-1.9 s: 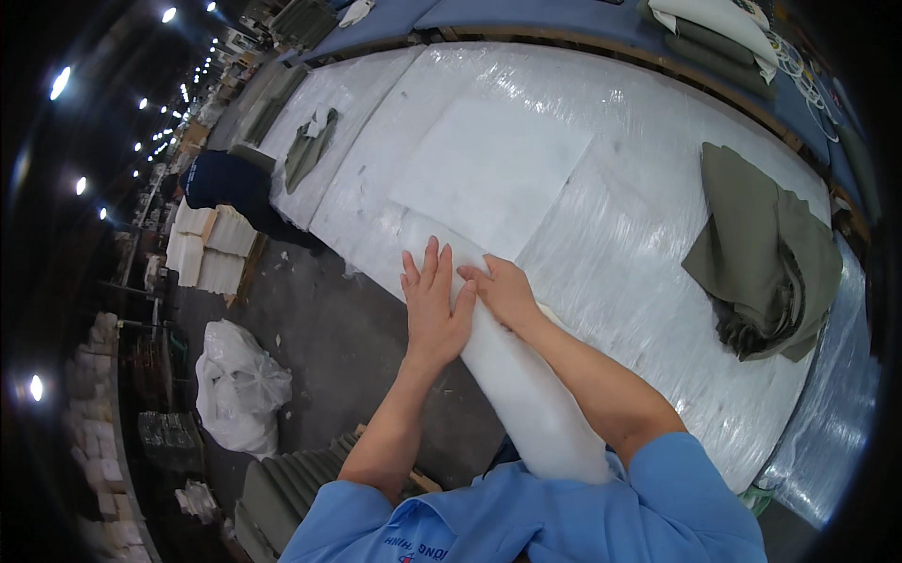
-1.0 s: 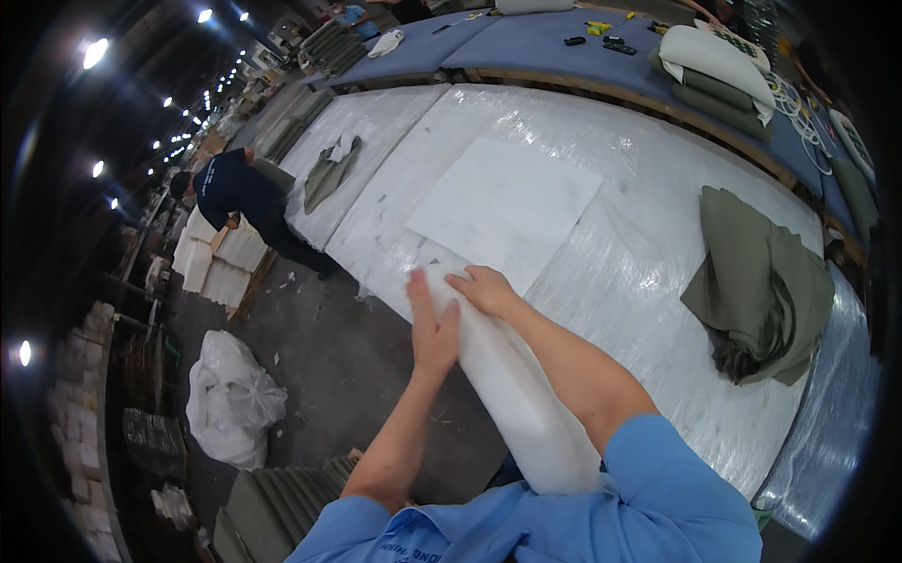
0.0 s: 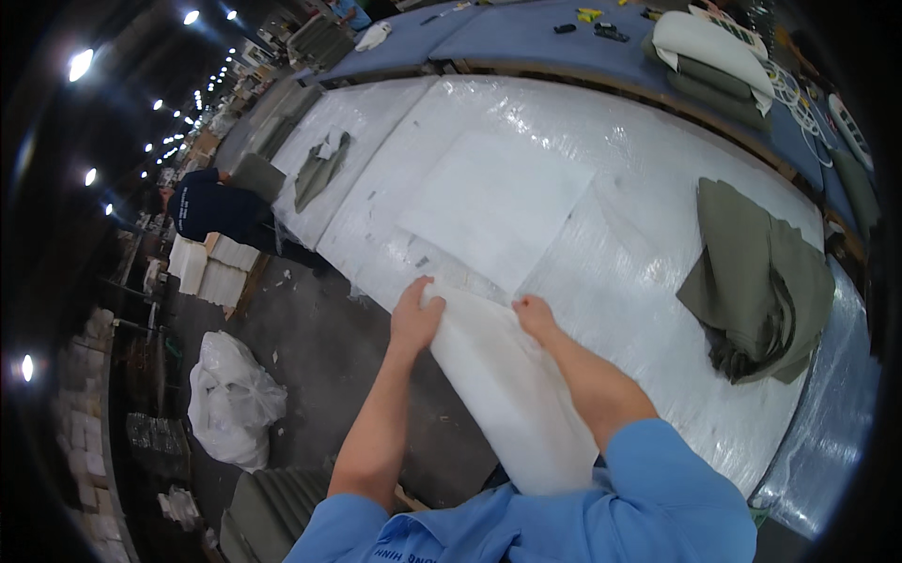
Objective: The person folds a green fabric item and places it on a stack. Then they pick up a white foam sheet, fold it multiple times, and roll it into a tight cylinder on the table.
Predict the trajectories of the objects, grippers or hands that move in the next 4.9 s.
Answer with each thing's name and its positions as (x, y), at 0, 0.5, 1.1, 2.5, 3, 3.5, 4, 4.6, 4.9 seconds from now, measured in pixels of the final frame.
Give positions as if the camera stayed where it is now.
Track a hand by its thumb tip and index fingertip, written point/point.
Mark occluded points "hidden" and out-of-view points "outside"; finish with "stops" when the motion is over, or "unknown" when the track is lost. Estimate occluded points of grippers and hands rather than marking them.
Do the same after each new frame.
white batting-wrapped foam cushion: (507, 390) (509, 394) (570, 422) (665, 443) (625, 447) (596, 448) (583, 446) (595, 439) (592, 435)
white batting scrap: (536, 352) (606, 390) (646, 456) hidden hidden hidden hidden hidden hidden
left hand: (439, 298)/(429, 278) (426, 301)/(422, 283) (516, 450)/(560, 414) (643, 459)/(679, 401) (665, 495)/(676, 437) (651, 528)/(667, 496) (649, 524)/(665, 502) (654, 500)/(672, 484) (665, 512)/(673, 480)
right hand: (510, 296)/(515, 302) (598, 346)/(613, 331) (654, 441)/(666, 431) (751, 507)/(754, 504) (663, 494)/(691, 453) (654, 474)/(656, 478) (652, 455)/(654, 450) (652, 478)/(655, 475) (665, 402)/(664, 403)

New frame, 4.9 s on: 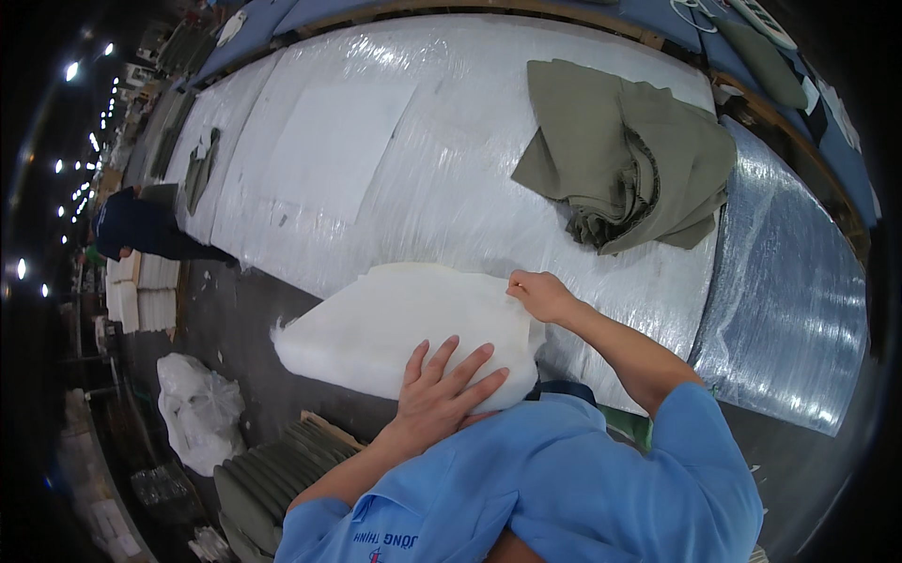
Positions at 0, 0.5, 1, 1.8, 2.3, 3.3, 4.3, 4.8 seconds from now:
white batting-wrapped foam cushion: (409, 332) (419, 329) (481, 341) (440, 291) (453, 326) (456, 347) (450, 374) (442, 392)
small white batting scrap: (534, 327) (599, 366) (647, 396) hidden hidden hidden hidden hidden
left hand: (504, 410)/(501, 372) (490, 406)/(488, 358) (469, 386)/(473, 338) (363, 280)/(351, 232) (357, 319)/(353, 273) (471, 344)/(470, 333) (513, 383)/(490, 374) (500, 378)/(483, 375)
right hand: (510, 289)/(514, 290) (499, 316)/(502, 315) (642, 352)/(639, 352) (705, 364)/(740, 343) (569, 372)/(594, 315) (557, 330)/(579, 333) (540, 349)/(565, 358) (520, 392)/(548, 386)

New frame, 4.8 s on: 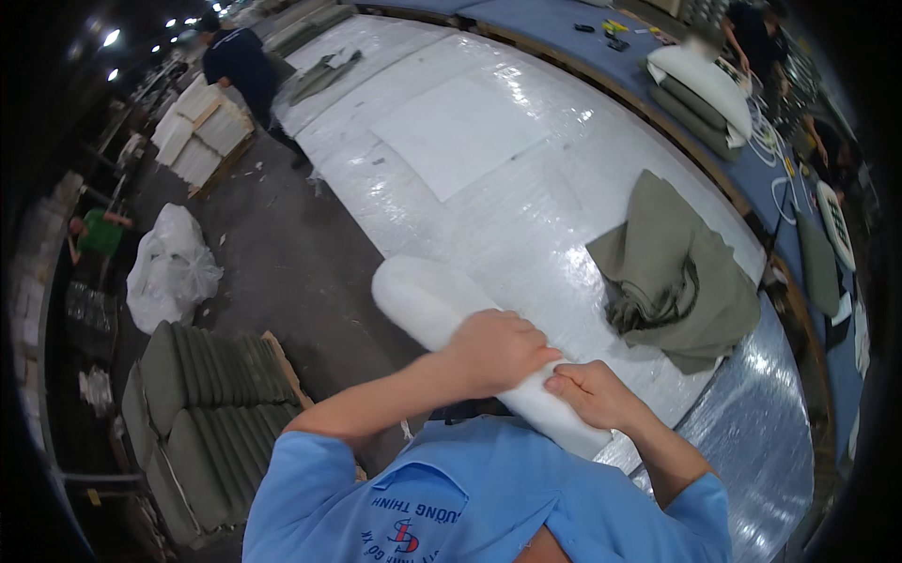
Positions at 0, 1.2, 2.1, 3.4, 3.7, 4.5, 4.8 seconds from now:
white batting-wrapped foam cushion: (486, 352) (493, 350) (508, 342) (477, 317) (480, 320) stops
left hand: (547, 360)/(530, 354) (511, 326)/(491, 327) (457, 261)/(470, 232) (463, 269)/(463, 268) (452, 248)/(470, 231) (399, 206)/(427, 182) (412, 272)/(392, 230)
right hand: (548, 384)/(563, 395) (516, 346)/(528, 359) (495, 314)/(519, 311) (466, 288)/(494, 294) (469, 272)/(485, 293) (427, 267)/(451, 275) (443, 256)/(452, 284)

